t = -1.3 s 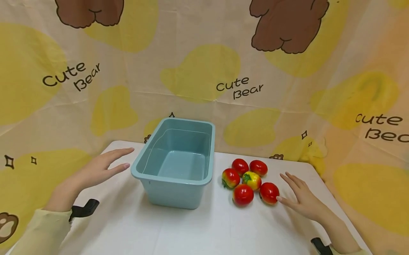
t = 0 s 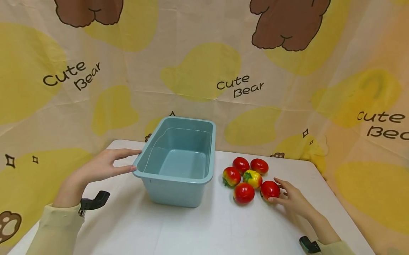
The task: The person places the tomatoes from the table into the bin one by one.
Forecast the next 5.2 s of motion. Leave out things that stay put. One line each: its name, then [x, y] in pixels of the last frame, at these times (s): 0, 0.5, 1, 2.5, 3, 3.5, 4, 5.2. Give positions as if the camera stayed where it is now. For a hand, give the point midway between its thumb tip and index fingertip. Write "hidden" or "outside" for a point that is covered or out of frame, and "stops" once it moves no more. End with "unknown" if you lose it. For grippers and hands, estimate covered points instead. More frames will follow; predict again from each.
red and yellow tomato: [270, 191] [270, 191] [270, 191] [278, 182] [272, 170] [264, 159] [257, 149] [235, 133]
right hand: [269, 189] [268, 190] [268, 190] [277, 183] [271, 170] [264, 160] [256, 150] [235, 134]

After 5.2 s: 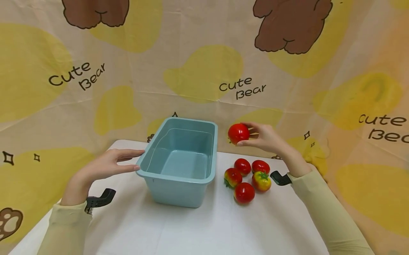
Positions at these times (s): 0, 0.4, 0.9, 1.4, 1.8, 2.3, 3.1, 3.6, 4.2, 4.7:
red and yellow tomato: [238, 134] [228, 129] [218, 127] [204, 126] [193, 126] [173, 175] [173, 175] hidden hidden hidden
right hand: [237, 135] [227, 131] [216, 127] [202, 126] [190, 126] [187, 126] [214, 131] [231, 139] [246, 148] [257, 157]

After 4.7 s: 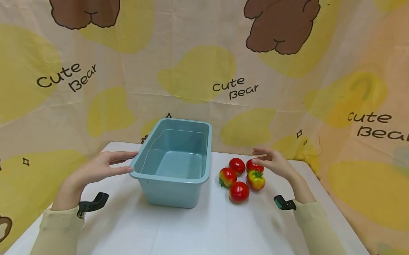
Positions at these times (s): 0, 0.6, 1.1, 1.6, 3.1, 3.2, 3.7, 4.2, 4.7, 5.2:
yellow-topped tomato with green stem: [256, 180] [256, 180] [256, 180] [256, 180] [255, 181] [255, 181] [258, 180] [262, 176] [263, 168] [258, 159]
right hand: [251, 156] [261, 164] [265, 170] [262, 177] [254, 180] [253, 180] [257, 179] [260, 175] [262, 166] [257, 157]

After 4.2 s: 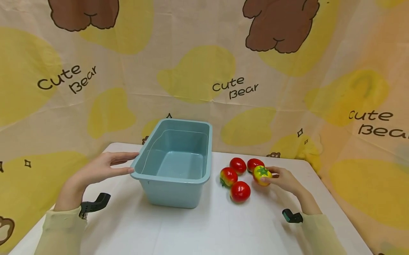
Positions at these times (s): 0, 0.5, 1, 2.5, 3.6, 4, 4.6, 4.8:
yellow-topped tomato with green stem: [262, 176] [263, 167] [259, 158] [226, 134] [197, 131] [186, 132] [167, 176] [167, 176]
right hand: [261, 174] [262, 165] [258, 157] [224, 134] [193, 130] [183, 131] [190, 131] [195, 133]

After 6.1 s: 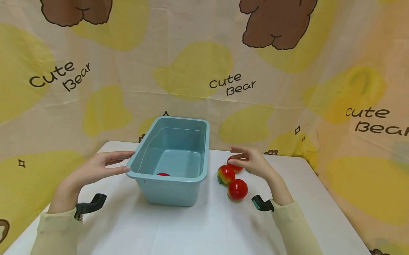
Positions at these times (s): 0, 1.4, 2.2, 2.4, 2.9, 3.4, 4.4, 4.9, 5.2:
red and yellow tomato: [238, 190] [238, 190] [237, 190] [237, 190] [239, 190] [243, 185] [240, 166] [233, 156] [230, 151]
right hand: [227, 156] [241, 181] [235, 186] [235, 186] [236, 187] [241, 182] [238, 164] [232, 154] [228, 149]

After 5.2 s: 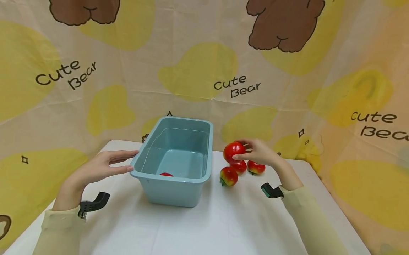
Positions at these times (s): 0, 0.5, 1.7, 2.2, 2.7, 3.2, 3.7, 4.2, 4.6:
red and yellow tomato: [235, 152] [225, 145] [202, 134] [192, 131] [185, 174] stops
right hand: [233, 150] [223, 143] [199, 131] [189, 129] [187, 128] [198, 130] [211, 133] [225, 137] [237, 140]

